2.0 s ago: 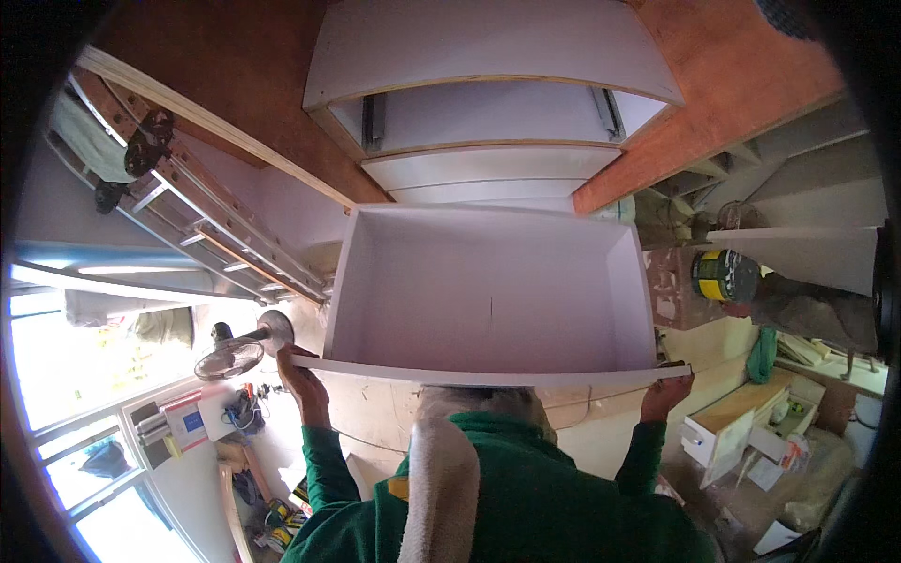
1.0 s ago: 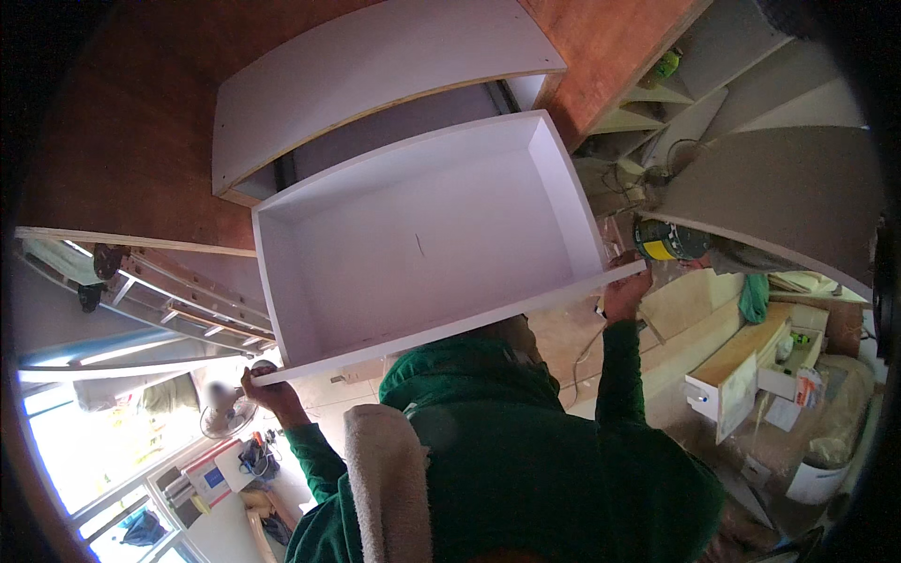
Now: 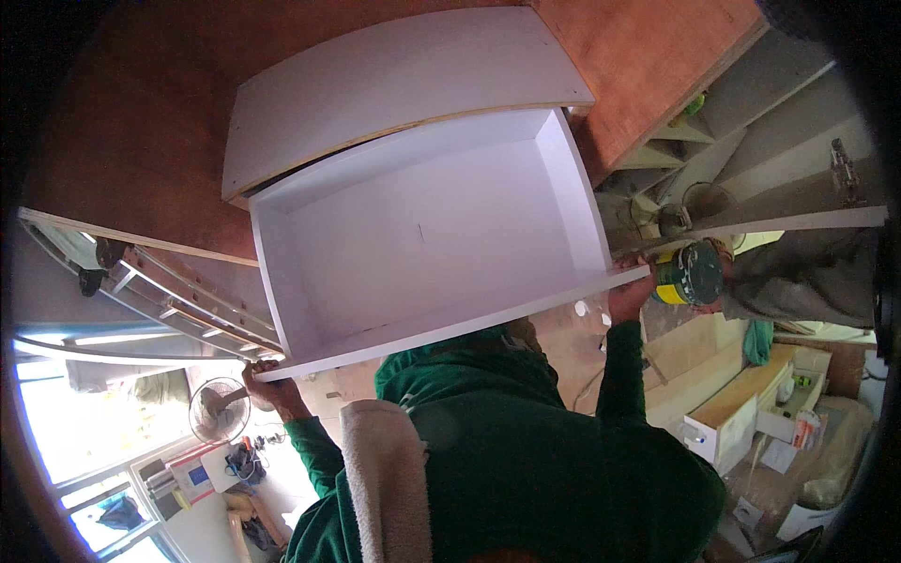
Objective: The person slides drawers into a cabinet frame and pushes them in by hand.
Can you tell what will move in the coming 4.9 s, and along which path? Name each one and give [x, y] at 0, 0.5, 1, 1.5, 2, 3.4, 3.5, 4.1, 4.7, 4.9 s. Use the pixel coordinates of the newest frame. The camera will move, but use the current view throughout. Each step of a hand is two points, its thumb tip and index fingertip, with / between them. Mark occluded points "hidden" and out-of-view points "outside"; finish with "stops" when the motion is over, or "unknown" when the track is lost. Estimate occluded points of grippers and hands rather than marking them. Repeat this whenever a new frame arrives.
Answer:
white wooden drawer: [427, 239] [420, 228] [416, 215] [421, 205] [432, 188] [411, 175] [411, 175] [411, 175] [439, 159] [427, 150]
left hand: [245, 363]/[254, 369] [244, 343]/[249, 348] [238, 313]/[241, 319] [232, 301]/[238, 293] [295, 264]/[289, 265] [263, 214]/[259, 219] [263, 209]/[256, 215] [259, 201]/[247, 210] [289, 178]/[277, 161] [275, 177]/[264, 163]
right hand: [643, 258]/[638, 266] [643, 241]/[633, 246] [639, 218]/[625, 206] [608, 215]/[619, 208] [595, 158]/[622, 160] [577, 147]/[591, 149] [581, 145]/[597, 147] [549, 131]/[583, 116] [525, 113]/[533, 93] [525, 104]/[533, 89]

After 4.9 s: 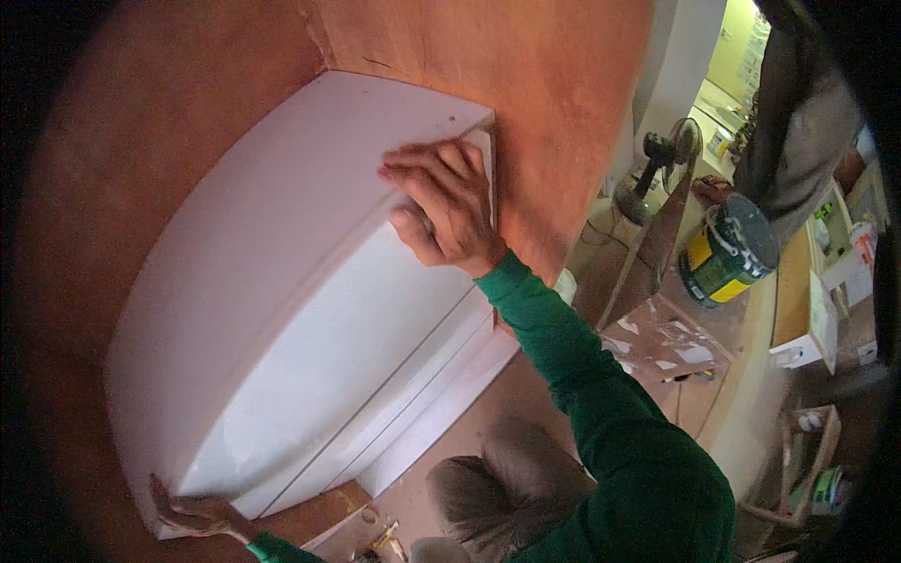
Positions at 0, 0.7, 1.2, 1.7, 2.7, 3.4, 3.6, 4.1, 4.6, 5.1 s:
white wooden drawer: [331, 352] [305, 318] [290, 299] [274, 296] [277, 285] [281, 293] [283, 288] [273, 277] [285, 283] [269, 294]
left hand: [170, 499]/[154, 478] [151, 469]/[129, 461] [170, 470]/[149, 468] [393, 376]/[401, 346] [302, 464]/[298, 444] [311, 455]/[307, 436] [306, 452]/[307, 435] [306, 449]/[306, 429] [306, 437]/[310, 436] [308, 425]/[313, 426]
right hand: [392, 211]/[390, 175] [450, 219]/[469, 170] [473, 268]/[490, 228] [482, 266]/[489, 230] [477, 251]/[488, 240] [480, 247]/[485, 241] [482, 250]/[486, 246] [480, 246]/[485, 242] [481, 245]/[486, 238] [497, 232]/[495, 214]

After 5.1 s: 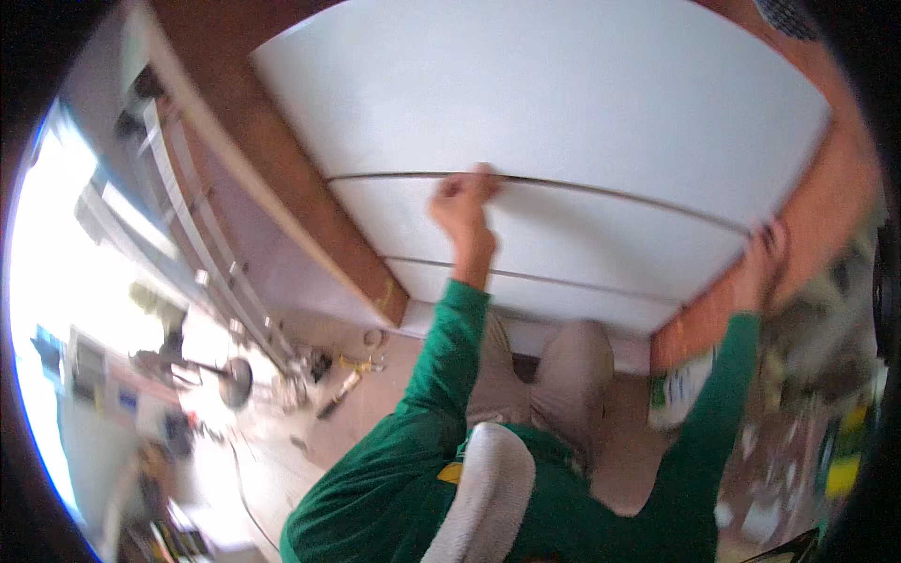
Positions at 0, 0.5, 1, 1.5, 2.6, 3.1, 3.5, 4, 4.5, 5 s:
white wooden drawer: [549, 91] [543, 80] [532, 84] [527, 84] [546, 76] [577, 90] [609, 86] [608, 87] [599, 90] [600, 84]
left hand: [485, 167]/[485, 175] [491, 170]/[488, 182] [487, 173]/[482, 183] [487, 172]/[482, 183] [488, 164]/[484, 175] [474, 170]/[472, 182] [462, 165]/[462, 178] [462, 167]/[463, 180] [465, 165]/[465, 178] [460, 162]/[460, 173]
right hand: [760, 235]/[767, 222] [769, 230]/[770, 224] [767, 233]/[767, 229] [767, 231]/[768, 228] [771, 233]/[777, 229] [593, 142]/[615, 91] [571, 115]/[592, 59] [577, 61]/[616, 2] [668, 145]/[707, 116] [650, 125]/[680, 88]

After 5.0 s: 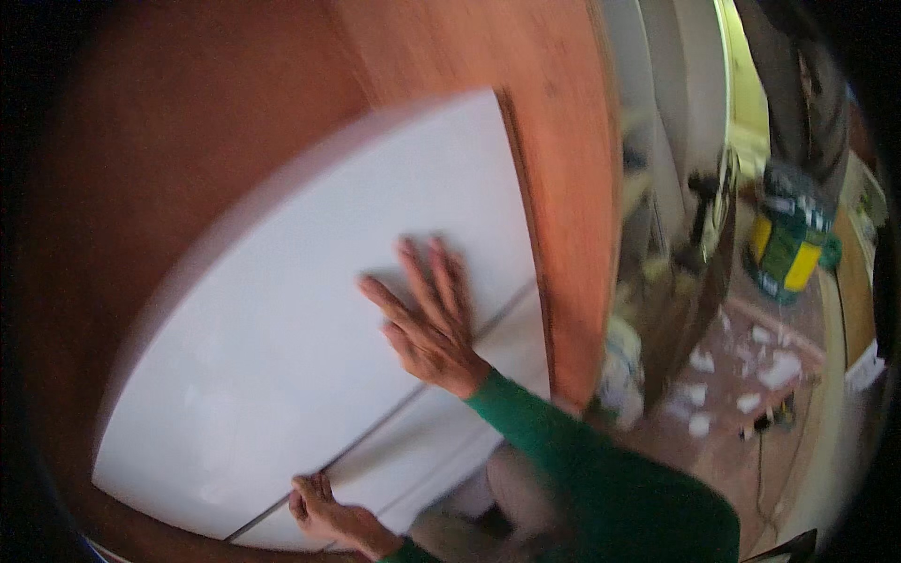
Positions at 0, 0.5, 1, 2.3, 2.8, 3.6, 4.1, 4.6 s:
white wooden drawer: [317, 317] [334, 296] [337, 318] [318, 318] stops
white wooden drawer: [408, 443] [408, 443] [408, 443] [408, 443] [408, 443] [395, 451] [391, 449] [385, 437]
left hand: [292, 480]/[301, 482] [291, 481]/[304, 487] [272, 406]/[208, 373] [381, 487]/[365, 477] [391, 526]/[367, 521] [297, 550]/[278, 541] [297, 543]/[289, 536] [302, 541]/[295, 542]
right hand: [372, 339]/[361, 279] [311, 385]/[291, 309] [311, 377]/[293, 307] [530, 374]/[547, 359] [528, 370]/[541, 352] [527, 363]/[534, 338] [528, 338]/[534, 317] [524, 354]/[543, 328]

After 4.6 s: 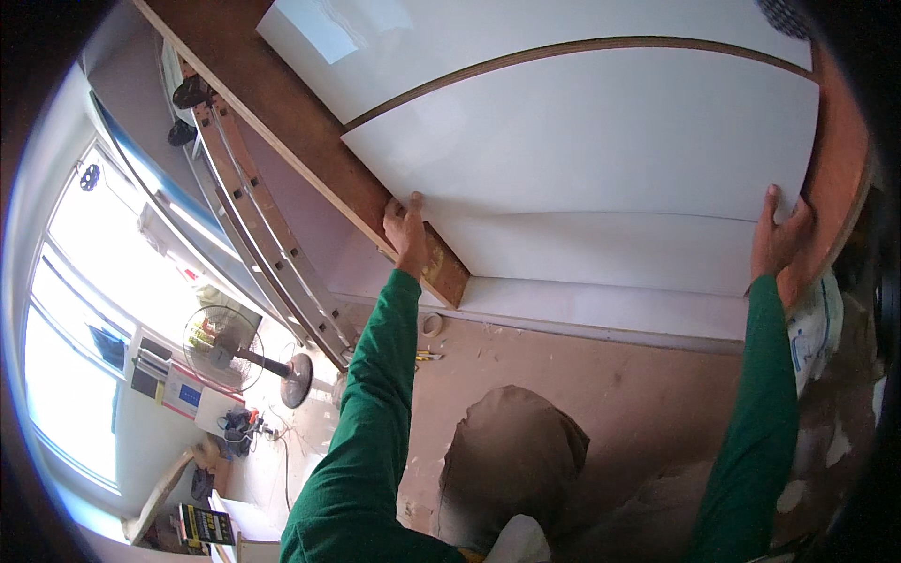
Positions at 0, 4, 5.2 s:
white wooden drawer: [591, 134] [609, 130] [609, 130]
left hand: [417, 194]/[410, 196] [581, 235]/[571, 202] [462, 61]/[472, 56]
right hand: [774, 187]/[800, 194] [780, 234]/[791, 223] [713, 44]/[702, 38]

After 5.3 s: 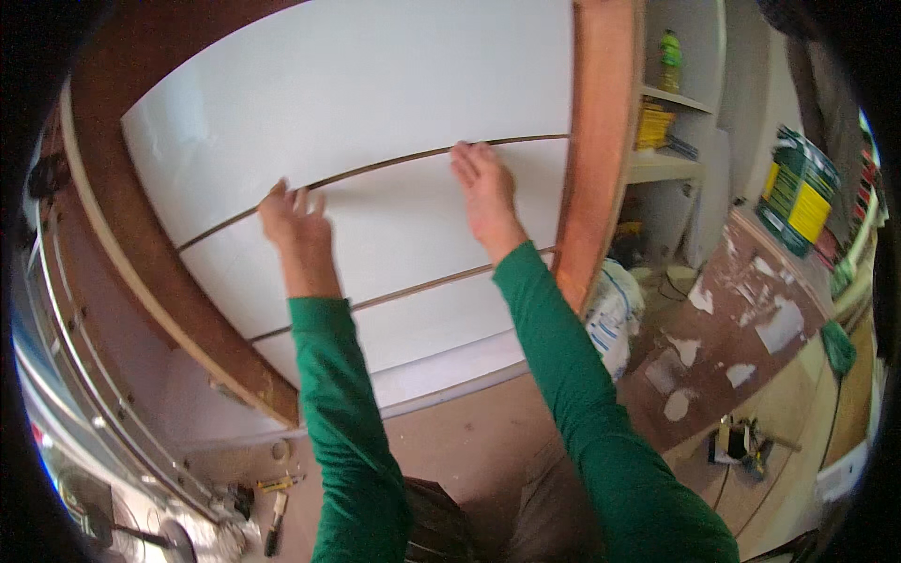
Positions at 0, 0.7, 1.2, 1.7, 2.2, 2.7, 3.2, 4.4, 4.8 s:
white wooden drawer: [359, 91] [359, 91] [359, 91] [359, 91] [359, 91] [353, 127] [351, 128] [355, 144] [357, 161]
left hand: [274, 190]/[278, 183] [262, 191]/[271, 187] [265, 196]/[272, 194] [275, 194]/[281, 195] [251, 200]/[256, 208] [174, 216]/[157, 216] [172, 223]/[150, 217] [141, 92]/[146, 96] [137, 91]/[142, 105]
right hand: [474, 144]/[466, 140] [494, 128]/[484, 137] [480, 143]/[483, 140] [498, 144]/[494, 138] [522, 143]/[548, 127] [578, 92]/[602, 91] [568, 90]/[592, 91] [556, 15]/outside [579, 16]/[579, 5]

